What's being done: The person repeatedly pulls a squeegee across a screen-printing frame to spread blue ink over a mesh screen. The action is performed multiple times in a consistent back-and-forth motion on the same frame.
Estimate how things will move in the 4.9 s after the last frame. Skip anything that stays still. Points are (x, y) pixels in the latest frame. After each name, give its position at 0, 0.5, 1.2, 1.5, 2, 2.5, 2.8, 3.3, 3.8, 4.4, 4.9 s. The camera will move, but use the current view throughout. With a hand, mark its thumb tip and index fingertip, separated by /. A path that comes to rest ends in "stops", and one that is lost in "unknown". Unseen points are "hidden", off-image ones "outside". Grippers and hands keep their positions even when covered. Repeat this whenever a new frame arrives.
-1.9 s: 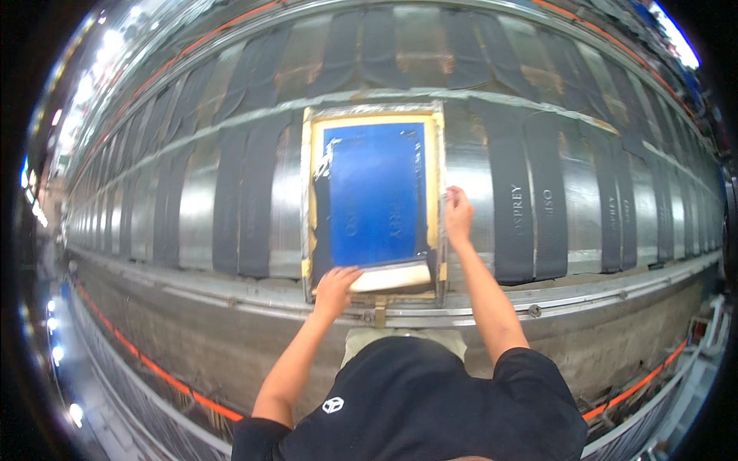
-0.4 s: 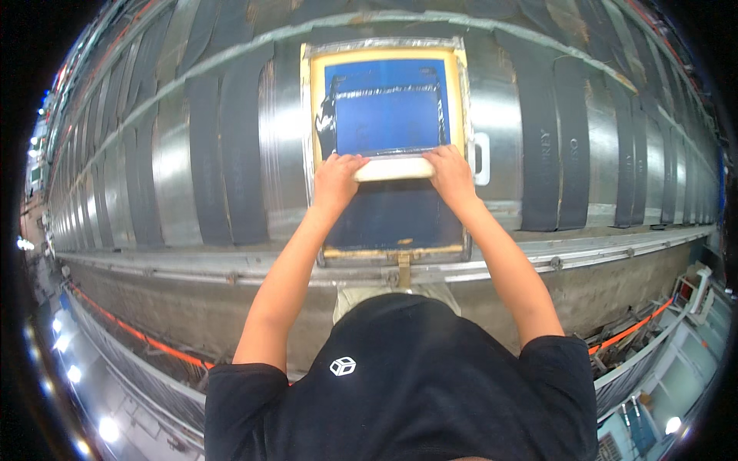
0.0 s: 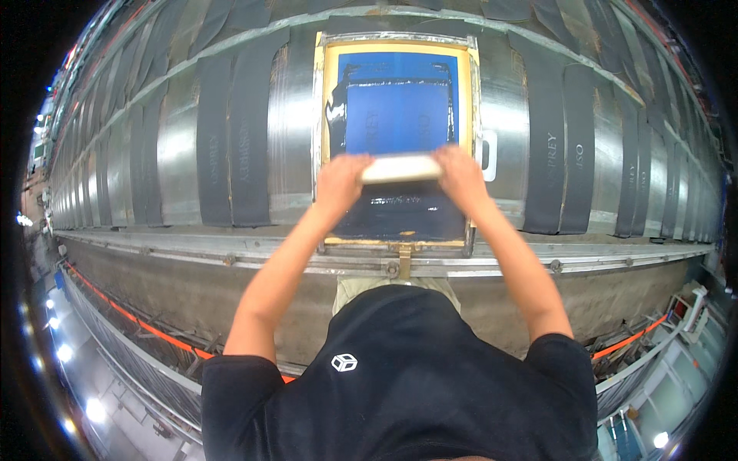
screen-printing frame with blue mesh: (397, 141) (397, 141) (397, 141) (397, 141) (397, 141) (398, 143) (294, 147) (235, 156) (241, 154) (245, 146) (245, 146)
squeegee with pale handle: (401, 168) (396, 102) (396, 106) (407, 69) (407, 202) (408, 220) (313, 218) (246, 222) (245, 204) (245, 102) (234, 219)
left hand: (355, 171)/(372, 159) (358, 106)/(367, 97) (353, 113)/(368, 100) (366, 75)/(373, 64) (361, 200)/(377, 191) (360, 228)/(375, 209) (279, 231)/(285, 213) (219, 237)/(225, 219) (218, 208)/(223, 194) (217, 117)/(224, 105) (208, 220)/(218, 207)
right hand: (444, 168)/(436, 155) (432, 109)/(429, 103) (436, 113)/(433, 102) (435, 77)/(441, 67) (443, 207)/(439, 191) (491, 112)/(493, 109) (391, 109)/(393, 105) (308, 126)/(311, 122) (311, 124)/(316, 120) (271, 104)/(273, 97) (258, 217)/(256, 208)

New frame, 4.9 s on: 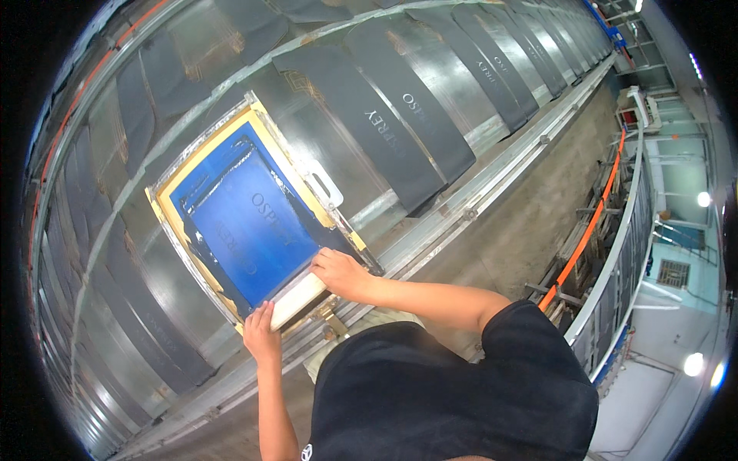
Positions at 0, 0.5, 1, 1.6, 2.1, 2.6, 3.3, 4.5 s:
screen-printing frame with blue mesh: (256, 219) (256, 219) (256, 219) (256, 219) (256, 219) (257, 228) (155, 337) (158, 337)
squeegee with pale handle: (295, 298) (204, 181) (302, 286) (224, 144) (317, 271) (319, 279) (213, 378) (145, 306)
left hand: (264, 325)/(267, 303) (188, 207)/(185, 194) (271, 313)/(272, 293) (201, 181)/(203, 170) (288, 295)/(290, 284) (295, 305)/(293, 287) (209, 396)/(200, 383) (138, 328)/(135, 315)
right hand: (320, 275)/(312, 268) (238, 159)/(238, 153) (331, 264)/(324, 259) (254, 131)/(249, 119) (350, 245)/(331, 238) (315, 133)/(314, 130) (181, 284)/(182, 277) (160, 299)/(151, 282)

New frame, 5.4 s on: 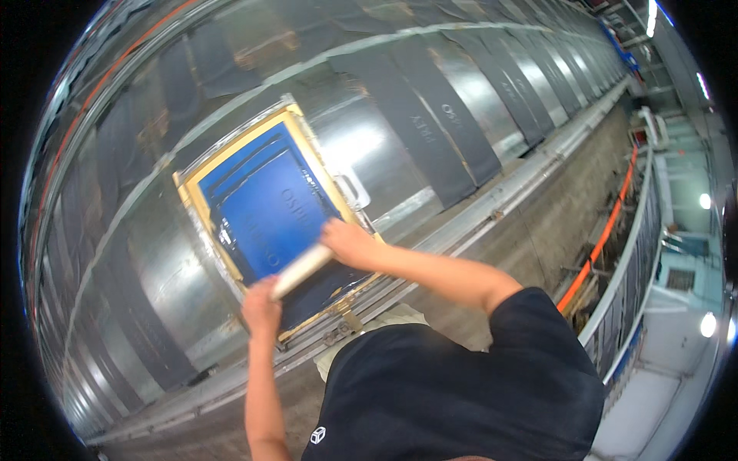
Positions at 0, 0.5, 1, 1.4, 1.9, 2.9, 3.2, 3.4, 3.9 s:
screen-printing frame with blue mesh: (274, 217) (274, 217) (274, 217) (274, 217) (274, 217) (261, 241) (170, 309) (158, 318) (156, 322)
squeegee with pale handle: (301, 271) (250, 176) (324, 290) (254, 166) (268, 189) (315, 300) (223, 356) (198, 365) (185, 364)
left hand: (270, 294)/(272, 275) (228, 201)/(228, 186) (290, 315)/(294, 296) (231, 194)/(230, 182) (243, 216)/(241, 203) (287, 329)/(281, 307) (210, 379)/(200, 362) (187, 384)/(181, 372) (176, 386)/(171, 372)
right hand: (334, 246)/(329, 241) (286, 164)/(282, 155) (356, 269)/(344, 262) (287, 154)/(285, 143) (301, 180)/(298, 167) (324, 154)/(324, 149) (208, 253)/(208, 243) (182, 284)/(182, 278) (178, 280)/(178, 271)

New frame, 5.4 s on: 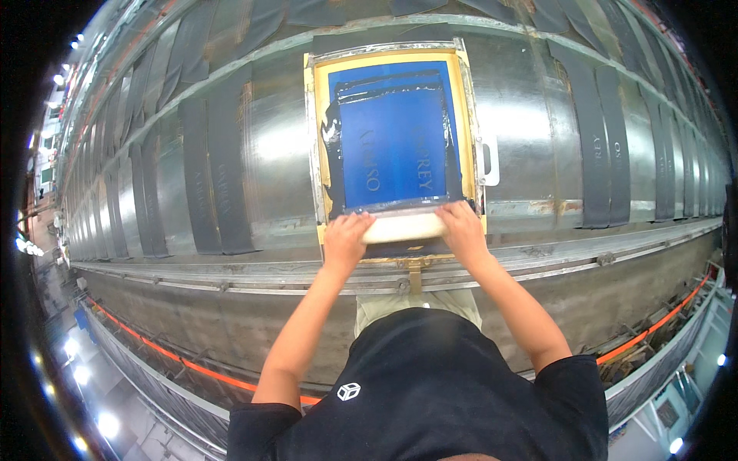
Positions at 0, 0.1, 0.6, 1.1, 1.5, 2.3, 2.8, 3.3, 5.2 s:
screen-printing frame with blue mesh: (394, 148) (394, 148) (394, 148) (394, 148) (394, 148) (394, 148) (394, 148) (339, 163) (241, 190)
squeegee with pale handle: (404, 227) (404, 237) (399, 76) (407, 224) (404, 120) (389, 158) (408, 236) (353, 249) (246, 148)
left hand: (358, 230)/(372, 217) (359, 238)/(373, 225) (358, 91)/(361, 80) (360, 226)/(372, 216) (358, 132)/(367, 120) (344, 164)/(351, 151) (364, 249)/(374, 230) (314, 263)/(318, 243) (221, 158)/(228, 147)
right hand: (449, 223)/(439, 212) (448, 232)/(438, 220) (433, 84)/(438, 72) (452, 226)/(443, 209) (447, 126)/(442, 110) (433, 161)/(432, 152) (480, 155)/(490, 139) (426, 115)/(428, 111) (274, 146)/(267, 132)

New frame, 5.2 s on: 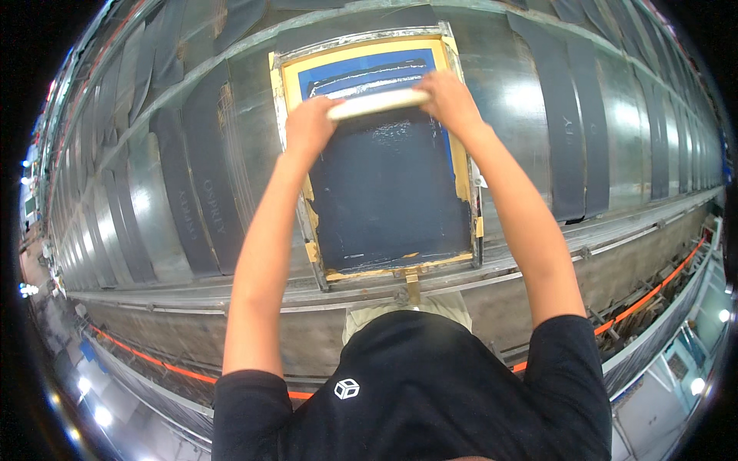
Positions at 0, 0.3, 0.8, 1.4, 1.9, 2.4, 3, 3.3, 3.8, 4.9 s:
screen-printing frame with blue mesh: (377, 159) (377, 159) (377, 159) (377, 159) (377, 159) (377, 159) (377, 159) (377, 159) (297, 177) (203, 211)
squeegee with pale handle: (378, 104) (397, 229) (378, 83) (388, 179) (385, 153) (373, 59) (400, 245) (403, 245) (335, 260) (236, 273)
left hand: (330, 117)/(341, 102) (350, 232)/(361, 219) (334, 102)/(336, 89) (342, 186)/(352, 176) (334, 165)/(344, 153) (331, 72)/(325, 62) (351, 247)/(363, 235) (358, 260)/(367, 240) (298, 274)/(301, 253) (211, 280)/(211, 266)
right hand: (423, 106)/(416, 88) (443, 231)/(434, 210) (423, 86)/(418, 71) (439, 177)/(430, 161) (438, 151)/(428, 135) (415, 59)/(424, 49) (444, 240)/(437, 223) (481, 138)/(490, 124) (399, 111)/(401, 107) (270, 154)/(275, 147)

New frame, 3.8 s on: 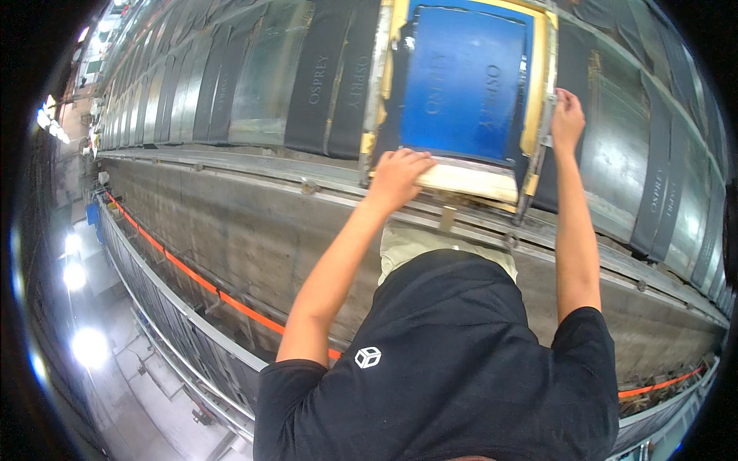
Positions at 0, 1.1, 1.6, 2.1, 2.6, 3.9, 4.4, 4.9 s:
screen-printing frame with blue mesh: (464, 95) (344, 81) stops
squeegee with pale handle: (464, 182) (341, 157) (359, 31) (344, 124) (361, 42) (366, 21) (367, 34) (336, 151)
left hand: (416, 182)/(435, 161) (302, 157)/(315, 139) (325, 38)/(337, 27) (308, 124)/(321, 112) (326, 51)/(336, 40) (333, 29)/(340, 20) (333, 40)/(340, 31) (300, 148)/(311, 137)
right hand: (562, 91)/(560, 90) (441, 67)/(444, 67) (388, 31)/(395, 14) (383, 131)/(374, 113) (396, 49)/(394, 39) (396, 29)/(401, 18) (395, 42)/(401, 31) (375, 144)/(383, 124)

